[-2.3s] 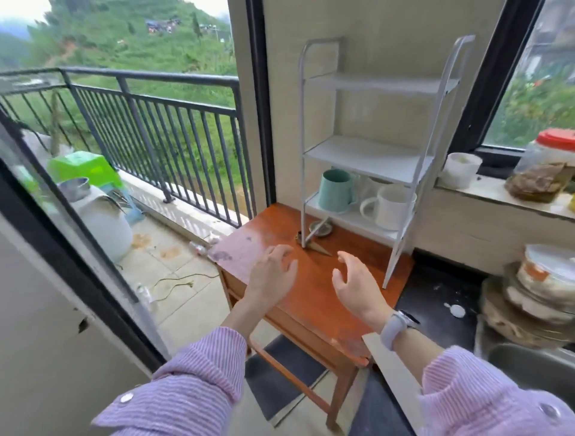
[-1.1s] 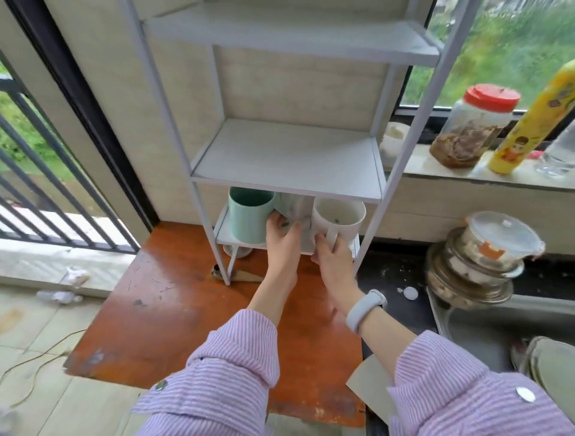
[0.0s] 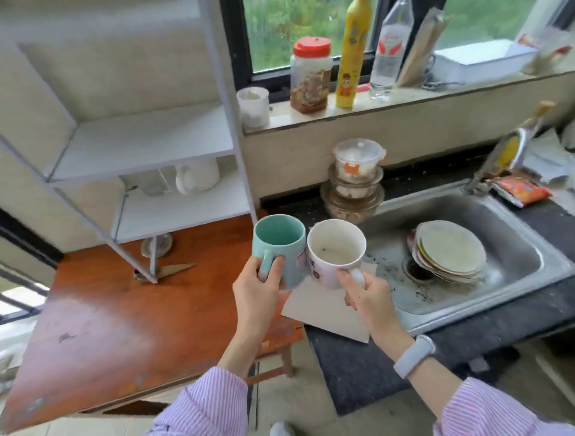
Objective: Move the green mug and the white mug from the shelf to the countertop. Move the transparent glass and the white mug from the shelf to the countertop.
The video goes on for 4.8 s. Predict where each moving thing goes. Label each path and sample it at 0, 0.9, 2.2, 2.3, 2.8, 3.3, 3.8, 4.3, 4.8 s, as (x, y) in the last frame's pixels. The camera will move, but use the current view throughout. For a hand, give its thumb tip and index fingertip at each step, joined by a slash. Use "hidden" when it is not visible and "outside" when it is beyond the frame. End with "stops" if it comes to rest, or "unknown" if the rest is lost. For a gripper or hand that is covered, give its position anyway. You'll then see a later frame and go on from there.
green mug: (279, 248) outside outside outside outside outside outside outside hidden
white mug with dark print: (336, 253) outside outside outside outside outside outside hidden hidden
left hand: (284, 256)/(278, 271) outside outside outside outside outside outside outside outside
right hand: (342, 269)/(359, 298) outside outside outside outside outside outside outside outside

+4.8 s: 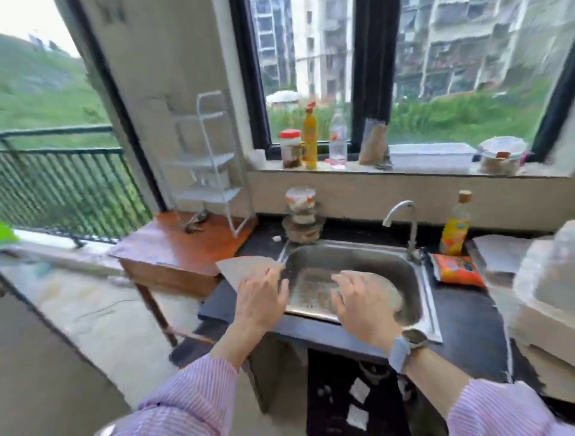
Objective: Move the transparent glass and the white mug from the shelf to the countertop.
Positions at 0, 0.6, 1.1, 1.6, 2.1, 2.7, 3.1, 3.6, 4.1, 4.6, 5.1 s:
transparent glass with handle: hidden (193, 181) (193, 181) (193, 181) (193, 182) (177, 189) (195, 201) (328, 224) outside hidden hidden
white mug with orange print: hidden (212, 181) (212, 181) (212, 181) (210, 185) (196, 193) (217, 213) (360, 257) outside hidden hidden
left hand: (289, 283)/(285, 273) (165, 215)/(162, 208) (172, 200)/(173, 196) (187, 193)/(188, 186) (197, 187)/(197, 180) (179, 193)/(170, 199) (197, 207)/(182, 212) (328, 237)/(304, 237) outside unknown
right hand: (342, 295)/(342, 292) (198, 220)/(198, 218) (189, 202)/(191, 194) (197, 190)/(200, 184) (202, 189)/(203, 187) (190, 196)/(188, 200) (213, 216)/(211, 221) (349, 262)/(342, 280) outside unknown

